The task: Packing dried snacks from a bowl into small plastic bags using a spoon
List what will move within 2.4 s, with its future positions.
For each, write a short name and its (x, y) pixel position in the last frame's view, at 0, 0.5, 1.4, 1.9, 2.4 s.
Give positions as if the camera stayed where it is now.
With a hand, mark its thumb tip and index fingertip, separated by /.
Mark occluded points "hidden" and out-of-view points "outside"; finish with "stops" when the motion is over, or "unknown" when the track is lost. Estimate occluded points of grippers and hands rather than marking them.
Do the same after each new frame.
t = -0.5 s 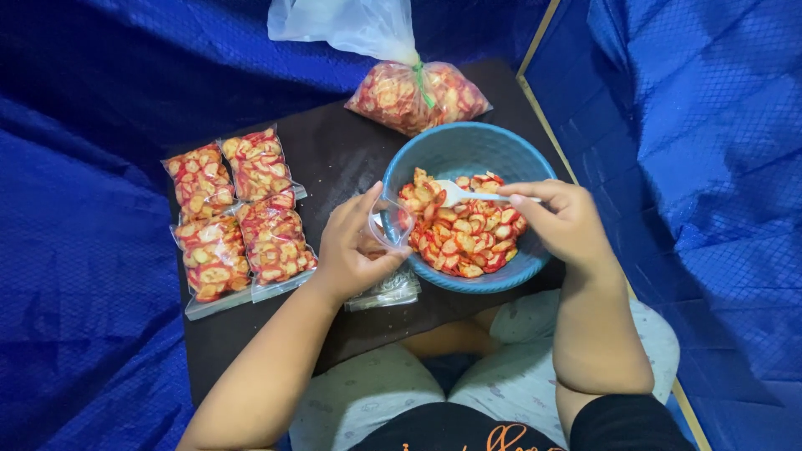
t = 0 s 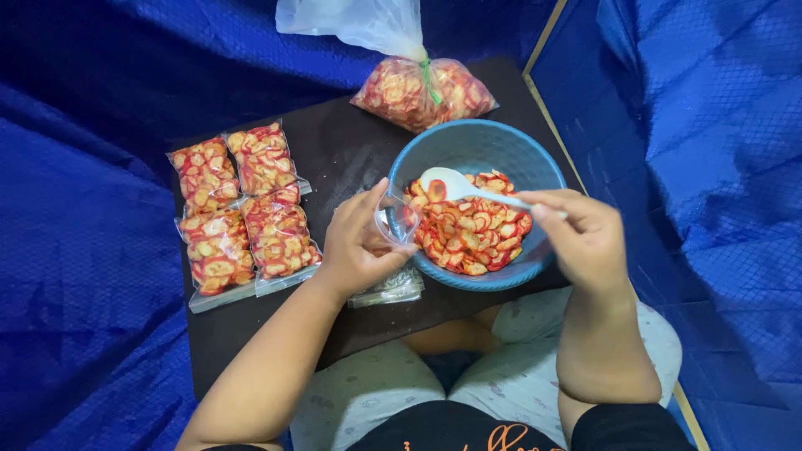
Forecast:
white plastic spoon: (480, 193) (497, 233) (505, 260) stops
small clear zip bag partly filled with snacks: (392, 224) (383, 223) (442, 273) (450, 282) (472, 269)
left hand: (414, 252)/(383, 181) (410, 247)/(370, 178) (466, 330)/(363, 236) (461, 336)/(440, 274) (471, 338)/(445, 276)
right hand: (531, 214)/(518, 201) (538, 261)/(510, 245) (451, 309)/(452, 266) (452, 328)/(455, 283) (474, 311)/(482, 285)

